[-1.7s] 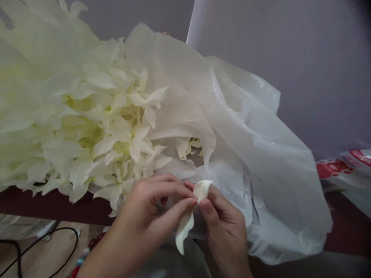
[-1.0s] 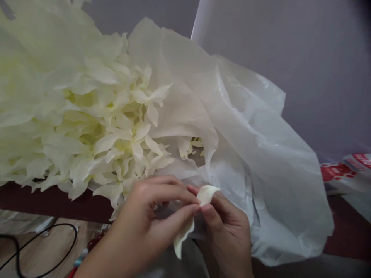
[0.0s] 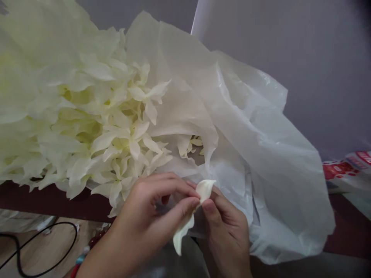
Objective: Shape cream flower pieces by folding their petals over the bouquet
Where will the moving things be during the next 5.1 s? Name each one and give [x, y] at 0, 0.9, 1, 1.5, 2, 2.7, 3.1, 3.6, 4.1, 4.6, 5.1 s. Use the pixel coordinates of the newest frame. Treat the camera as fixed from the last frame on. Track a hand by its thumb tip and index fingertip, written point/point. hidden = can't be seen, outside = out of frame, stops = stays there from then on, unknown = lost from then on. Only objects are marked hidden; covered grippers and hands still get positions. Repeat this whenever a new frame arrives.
cream three-petal flower piece: [199, 201] [198, 195] [198, 195] [197, 193] [200, 192] [199, 195] [200, 197] [200, 200] [204, 195] [206, 194] [206, 197]
left hand: [197, 198]/[207, 206] [192, 195]/[201, 205] [192, 196]/[201, 206] [196, 193]/[205, 203] [194, 192]/[209, 199] [199, 195]/[204, 198] [199, 195]/[211, 201] [200, 195]/[205, 204] [202, 196]/[207, 201] [204, 199]/[210, 206] [199, 199]/[204, 207]
right hand: [201, 196]/[184, 198] [197, 195]/[180, 190] [197, 194]/[180, 190] [193, 197]/[181, 184] [196, 197]/[180, 187] [192, 201]/[181, 187] [194, 202]/[178, 191] [196, 204]/[178, 195] [200, 197]/[194, 189] [202, 194]/[193, 196] [203, 197]/[194, 199]

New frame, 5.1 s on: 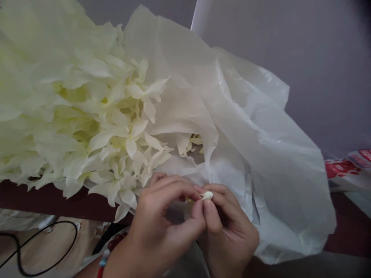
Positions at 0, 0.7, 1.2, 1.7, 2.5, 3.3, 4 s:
cream three-petal flower piece: [205, 196] [200, 193] [202, 192] [197, 190] [196, 190] [195, 185] [198, 185]
left hand: [198, 199]/[203, 206] [193, 200]/[202, 211] [190, 198]/[198, 200] [194, 204]/[192, 213] [183, 200]/[191, 210] [178, 192]/[186, 203] [189, 200]/[196, 213]
right hand: [202, 196]/[193, 198] [215, 182]/[200, 185] [197, 183]/[197, 179] [199, 182]/[201, 183] [198, 184]/[195, 182] [186, 192]/[191, 179] [194, 191]/[198, 178]

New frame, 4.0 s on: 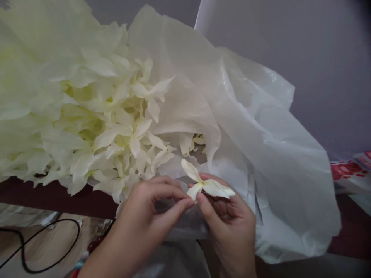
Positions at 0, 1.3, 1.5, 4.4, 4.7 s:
cream three-petal flower piece: [202, 185] [200, 181] [198, 183] [196, 192] [210, 186]
left hand: [192, 199]/[200, 212] [181, 192]/[190, 200] [178, 193]/[193, 195] unknown
right hand: [197, 190]/[201, 177] [189, 188]/[195, 174] [188, 189]/[192, 175] [197, 181]/[190, 175] [195, 187]/[196, 171]

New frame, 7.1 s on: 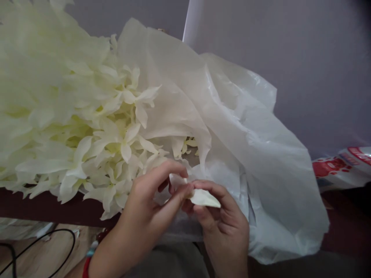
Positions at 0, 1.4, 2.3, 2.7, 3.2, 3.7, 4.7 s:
cream three-petal flower piece: [198, 197] [201, 190] [204, 190] [197, 191] [194, 193] [195, 190] [194, 186]
left hand: [190, 186]/[190, 186] [199, 197]/[204, 198] [193, 201]/[201, 207] [191, 199]/[197, 206] [189, 199]/[196, 206] [189, 201]/[199, 207] [181, 189]/[190, 181]
right hand: [191, 201]/[197, 188] [198, 194]/[188, 193] [199, 186]/[195, 190] [195, 182]/[192, 185] [193, 184]/[190, 183] [191, 182]/[189, 182] [204, 185]/[205, 180]

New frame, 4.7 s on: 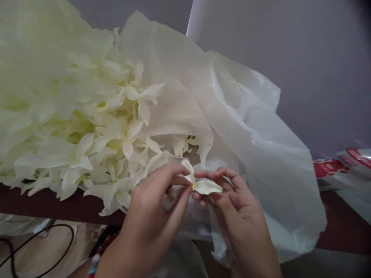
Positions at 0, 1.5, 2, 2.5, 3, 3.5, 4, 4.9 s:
cream three-petal flower piece: [197, 185] [207, 202] [205, 201] [202, 201] [201, 204] [198, 196] stops
thin cream flower piece: hidden hidden hidden hidden [190, 198] [161, 187] [152, 185] hidden
left hand: [184, 187]/[194, 179] [198, 202]/[206, 198] [202, 201]/[206, 207] [196, 199]/[206, 202] [191, 198]/[196, 208] [160, 185]/[165, 190] [155, 185]/[155, 189] [163, 187]/[172, 193]
right hand: [206, 183]/[208, 178] [205, 196]/[208, 182] [201, 195]/[204, 182] [201, 197]/[205, 187] [199, 199]/[204, 189] [203, 194]/[195, 188] [205, 194]/[195, 196] [207, 192]/[197, 191]

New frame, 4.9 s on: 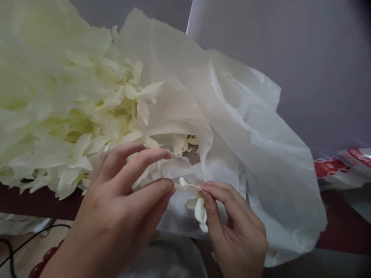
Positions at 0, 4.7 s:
cream three-petal flower piece: [197, 197] [222, 195]
right hand: [206, 192]/[196, 191] [222, 184]/[219, 179]

